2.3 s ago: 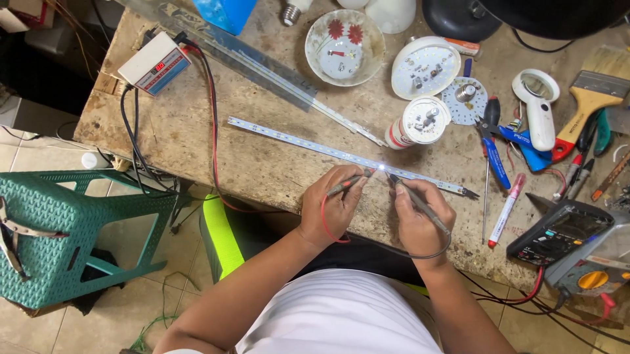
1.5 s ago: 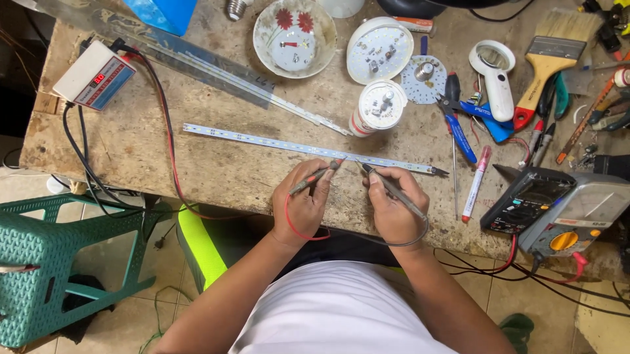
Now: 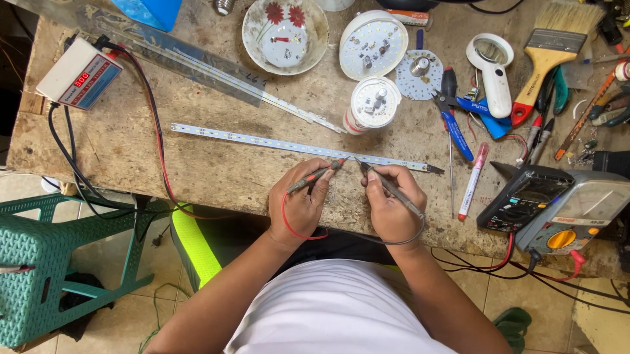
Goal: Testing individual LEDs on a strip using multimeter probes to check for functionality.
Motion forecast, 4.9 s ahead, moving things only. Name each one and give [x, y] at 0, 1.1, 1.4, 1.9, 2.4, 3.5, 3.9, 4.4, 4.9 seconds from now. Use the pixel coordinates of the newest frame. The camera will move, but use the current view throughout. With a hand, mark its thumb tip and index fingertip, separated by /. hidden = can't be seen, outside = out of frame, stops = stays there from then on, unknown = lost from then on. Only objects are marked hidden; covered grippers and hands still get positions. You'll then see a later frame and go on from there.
test probe with red tip and red lead: [314, 177] [316, 177] [316, 178] [317, 177] [317, 179] [301, 175] stops
test probe with black tip and black lead: [392, 189] [394, 189] [393, 188] [394, 190] [392, 190] [380, 184] stops
left hand: [330, 171]/[327, 162] [331, 172]/[327, 163] [332, 172]/[329, 162] [332, 174]/[327, 164] [334, 175]/[330, 165] [315, 169]/[313, 164] stops
right hand: [375, 173]/[375, 171] [375, 174]/[376, 171] [375, 174]/[376, 171] [373, 175]/[375, 173] [375, 175]/[375, 173] [360, 170]/[360, 167] stops

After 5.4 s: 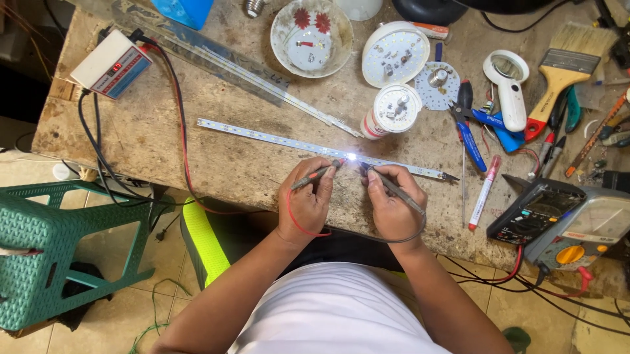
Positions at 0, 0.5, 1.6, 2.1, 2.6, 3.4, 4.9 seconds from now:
test probe with red tip and red lead: [317, 174] [316, 176] [301, 173] [306, 173] [308, 173] [307, 174] [349, 179]
test probe with black tip and black lead: [393, 187] [394, 188] [394, 189] [385, 184] [385, 185] [385, 186] [426, 198]
left hand: [333, 167]/[332, 164] [332, 169]/[329, 162] [316, 167]/[315, 163] [320, 166]/[318, 162] [323, 166]/[321, 163] [322, 168]/[320, 164] [365, 175]/[360, 168]
right hand: [375, 174]/[376, 172] [375, 176]/[376, 171] [374, 175]/[375, 172] [366, 172]/[368, 168] [366, 173]/[367, 169] [367, 172]/[368, 170] [407, 182]/[407, 179]

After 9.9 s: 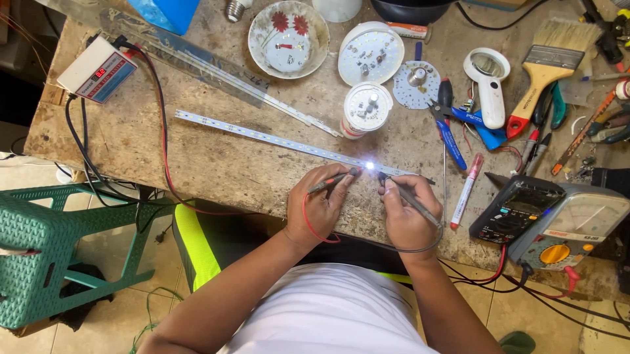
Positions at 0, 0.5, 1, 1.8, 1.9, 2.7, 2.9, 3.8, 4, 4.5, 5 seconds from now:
test probe with red tip and red lead: [333, 181] [331, 181] [322, 181] stops
test probe with black tip and black lead: [408, 199] [410, 199] [410, 202] [393, 193] stops
left hand: [351, 176]/[348, 170] [349, 176]/[346, 170] [339, 175]/[338, 170] [330, 170]/[329, 166] stops
right hand: [392, 183]/[392, 180] [390, 183]/[390, 179] [392, 183]/[393, 180] [376, 179]/[378, 176] stops

